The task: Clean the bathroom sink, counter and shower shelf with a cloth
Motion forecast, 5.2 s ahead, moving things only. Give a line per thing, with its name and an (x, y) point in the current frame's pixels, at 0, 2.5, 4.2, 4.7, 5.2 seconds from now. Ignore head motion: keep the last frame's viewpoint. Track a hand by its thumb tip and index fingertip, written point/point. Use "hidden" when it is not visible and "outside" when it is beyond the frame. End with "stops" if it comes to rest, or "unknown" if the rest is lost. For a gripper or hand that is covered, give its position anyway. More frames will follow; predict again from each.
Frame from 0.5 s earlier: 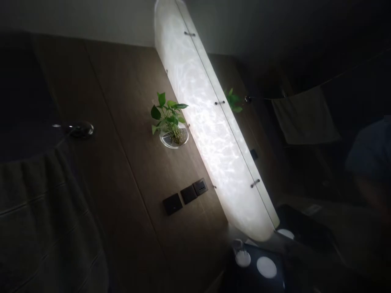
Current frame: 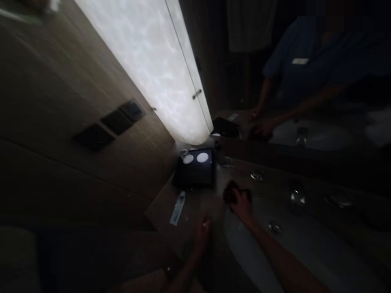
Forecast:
left hand: (209, 217)/(207, 213) (216, 210)/(216, 209) (227, 210)/(224, 212) unknown

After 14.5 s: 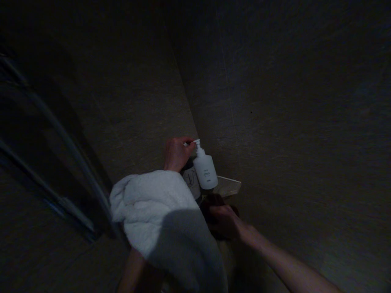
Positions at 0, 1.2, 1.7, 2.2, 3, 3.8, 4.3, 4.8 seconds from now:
dark red cloth: (215, 213) (250, 229) (255, 247) (231, 211) (236, 215) (237, 244) (216, 226) (200, 212)
white towel: (168, 224) hidden hidden (189, 292) (195, 264) outside outside outside
white pump bottle: (205, 169) (225, 180) (226, 192) (213, 177) (217, 175) (208, 184) stops
right hand: (208, 223)/(209, 222) (229, 187)/(228, 188) (232, 197)/(241, 191) (213, 188)/(213, 176) (219, 190)/(219, 178) (215, 195)/(220, 191) (190, 171)/(187, 153) (188, 164)/(183, 151)

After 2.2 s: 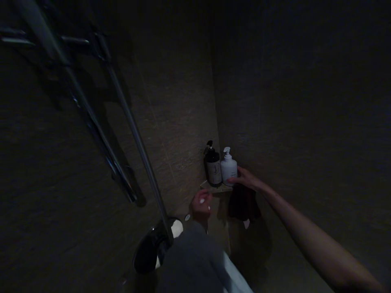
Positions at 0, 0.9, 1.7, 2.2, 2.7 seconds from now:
dark red cloth: (243, 203) (247, 208) (246, 233) (226, 215) (211, 201)
white towel: (199, 265) (204, 244) (207, 289) (207, 280) (207, 272)
left hand: (211, 187)/(206, 186) (217, 181)/(204, 172) (244, 221)/(233, 205) unknown
right hand: (228, 180)/(227, 169) (233, 183)/(232, 172) (231, 186)/(234, 183) (210, 160)/(209, 143) (207, 154)/(204, 142)

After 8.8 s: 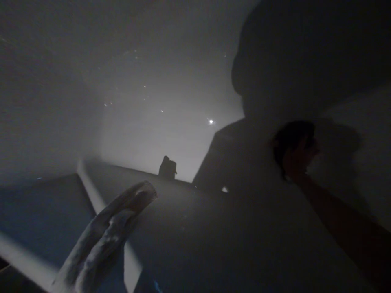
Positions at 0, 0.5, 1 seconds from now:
dark red cloth: (293, 145) (176, 178) (201, 161)
right hand: (283, 148)/(293, 140) (179, 173)/(172, 169) (203, 162)/(200, 154)

